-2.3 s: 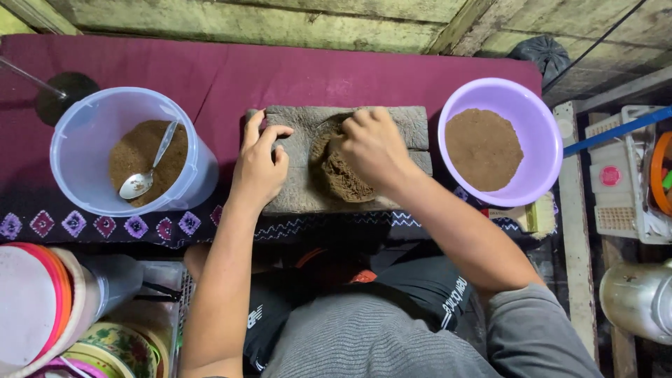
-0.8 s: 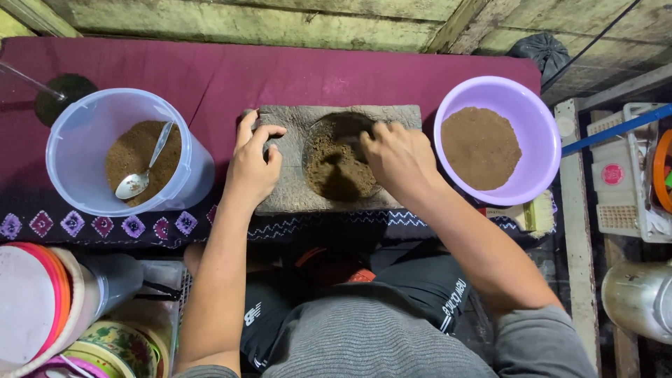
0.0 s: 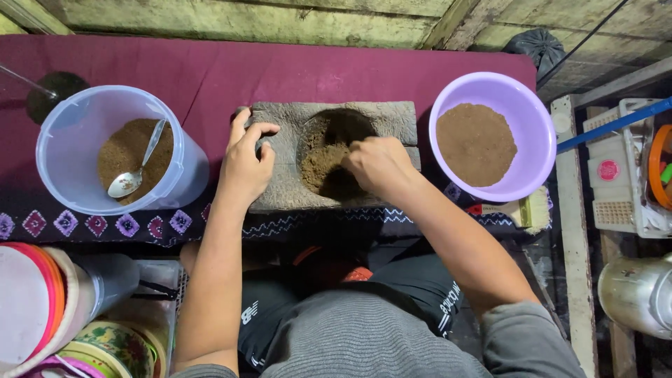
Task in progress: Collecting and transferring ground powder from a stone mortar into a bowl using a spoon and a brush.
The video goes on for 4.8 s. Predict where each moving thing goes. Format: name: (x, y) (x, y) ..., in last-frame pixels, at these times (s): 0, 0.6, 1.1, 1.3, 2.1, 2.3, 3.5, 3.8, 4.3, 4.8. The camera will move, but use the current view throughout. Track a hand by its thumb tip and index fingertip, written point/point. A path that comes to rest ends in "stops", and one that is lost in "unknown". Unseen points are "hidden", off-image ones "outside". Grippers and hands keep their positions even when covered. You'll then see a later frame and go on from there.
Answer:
metal spoon: (358, 147) (364, 156) (355, 144) (342, 147) (340, 133) (349, 133) (350, 133) (361, 128) (349, 131) (372, 153)
left hand: (266, 146)/(278, 130) (267, 148)/(279, 132) (263, 152)/(264, 118) (261, 152)/(257, 112) (262, 151)/(261, 115) (261, 151)/(261, 115) (265, 151)/(262, 113) (262, 150)/(261, 114) (262, 151)/(262, 114) (265, 200)/(271, 174)
right hand: (350, 160)/(359, 166) (381, 151)/(388, 160) (375, 147)/(363, 132) (346, 154)/(348, 155) (350, 125)/(356, 137) (366, 125)/(370, 135) (367, 142)/(361, 126) (393, 145)/(384, 133) (367, 137)/(356, 129) (398, 168)/(382, 155)

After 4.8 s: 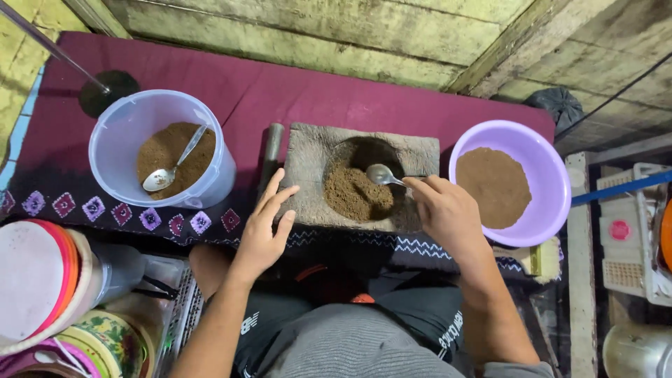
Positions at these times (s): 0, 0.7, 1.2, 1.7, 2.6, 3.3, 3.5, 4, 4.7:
metal spoon: (397, 181) (397, 212) (382, 192) (390, 199) (399, 181) (293, 163) (186, 151) (189, 145) (191, 141)
left hand: (291, 213)/(300, 189) (294, 201)/(302, 183) (292, 208)/(303, 190) (288, 212)/(298, 192) (286, 211)/(297, 192) (126, 222)/(157, 224) (69, 165)/(76, 158) (88, 138)/(84, 112) (92, 137)/(91, 111)
right hand: (421, 197)/(407, 183) (400, 182)/(392, 173) (382, 190)/(377, 192) (391, 202)/(393, 205) (408, 174)/(399, 174) (299, 158)/(300, 158) (191, 143)/(190, 143) (195, 156)/(204, 145) (192, 113)/(200, 119)

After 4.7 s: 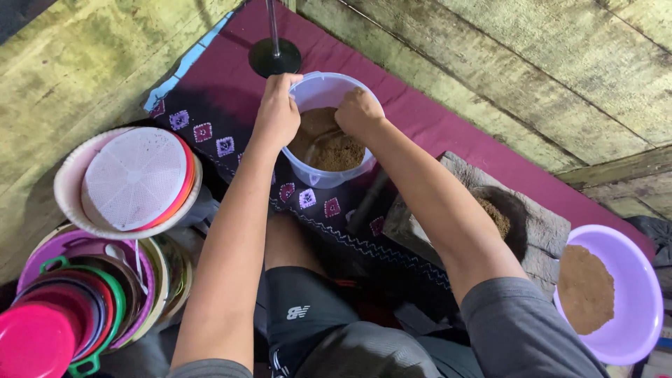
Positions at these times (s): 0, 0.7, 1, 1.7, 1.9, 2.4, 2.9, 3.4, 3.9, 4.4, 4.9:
metal spoon: (332, 132) (354, 114) (482, 162) (504, 263) (511, 259) (522, 233) (502, 262) (509, 260) (517, 259) (530, 243) (516, 259)
left hand: (287, 96)/(300, 77) (291, 81)/(301, 71) (393, 104)/(407, 100) (499, 163)/(489, 169) (493, 166)/(481, 173) (485, 169)/(470, 167) (487, 171)/(471, 171) (490, 170)/(473, 171) stops
right hand: (347, 111)/(350, 119) (374, 106)/(376, 110) (534, 156)/(551, 159) (530, 270)/(523, 268) (533, 263)/(528, 269) (555, 233)/(544, 228) (519, 265)/(518, 260) (494, 247)/(490, 238) (527, 256)/(518, 258) (555, 252)/(546, 243) (574, 306)/(590, 280)

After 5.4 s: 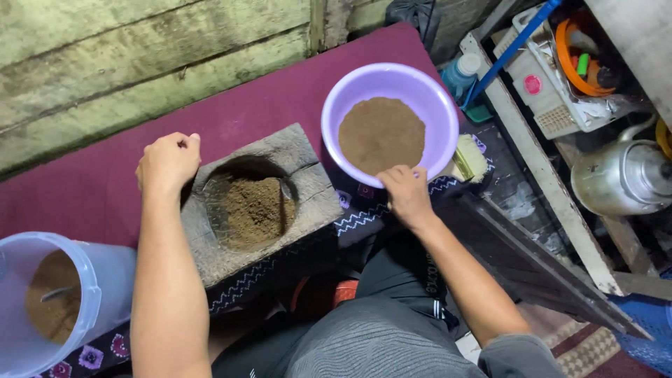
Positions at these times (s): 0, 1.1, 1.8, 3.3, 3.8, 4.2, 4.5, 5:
metal spoon: (284, 195) (275, 196) (277, 179) (416, 142) (423, 135) (397, 183) (428, 144) (381, 185)
purple plastic bowl: (390, 125) (375, 145) (375, 145) (389, 153) (384, 158) stops
left hand: (193, 141)/(194, 149) (194, 139)/(194, 145) (175, 131)/(188, 135) (357, 119)/(358, 121) (336, 150)/(323, 153) (331, 153)/(325, 155) stops
right hand: (389, 182)/(376, 177) (266, 183)/(279, 184) (271, 159)/(268, 169) (441, 124)/(428, 131) (433, 141)/(428, 136) (405, 179)/(394, 177) (444, 154)/(437, 147) (385, 174)/(379, 177)

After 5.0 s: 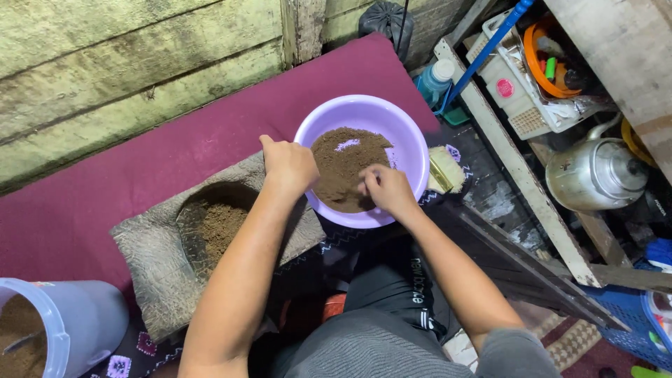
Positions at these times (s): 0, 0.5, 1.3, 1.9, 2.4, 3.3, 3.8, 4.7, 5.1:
metal spoon: (362, 188) (384, 188) (386, 191) (388, 150) (354, 165) (401, 149) (364, 189) (348, 181) (366, 144)
right hand: (364, 179)/(359, 181) (397, 187)/(388, 188) (389, 195)/(394, 199) (409, 136)/(397, 143) (362, 158)/(349, 159) (407, 156)/(406, 156) (369, 165)/(364, 174) (362, 175)/(355, 176) (379, 147)/(373, 144)

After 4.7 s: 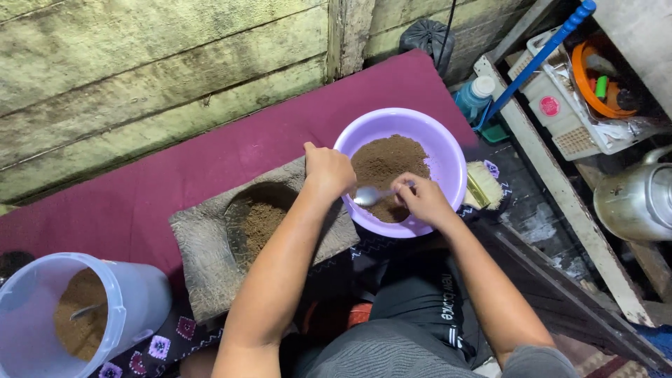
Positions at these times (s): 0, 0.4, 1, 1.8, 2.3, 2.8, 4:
metal spoon: (382, 194) (403, 160) (342, 179) (287, 214) (284, 209) (253, 206) (420, 166)
left hand: (344, 170)/(337, 169) (344, 169)/(339, 171) (231, 238)/(239, 217) (235, 252)/(228, 235) (234, 252)/(228, 234) (191, 249)/(215, 214) (359, 156)/(353, 147)
right hand: (397, 190)/(389, 190) (415, 163)/(409, 160) (376, 176)/(360, 175) (290, 209)/(293, 208) (285, 188)/(286, 198) (252, 174)/(253, 194) (431, 169)/(421, 166)

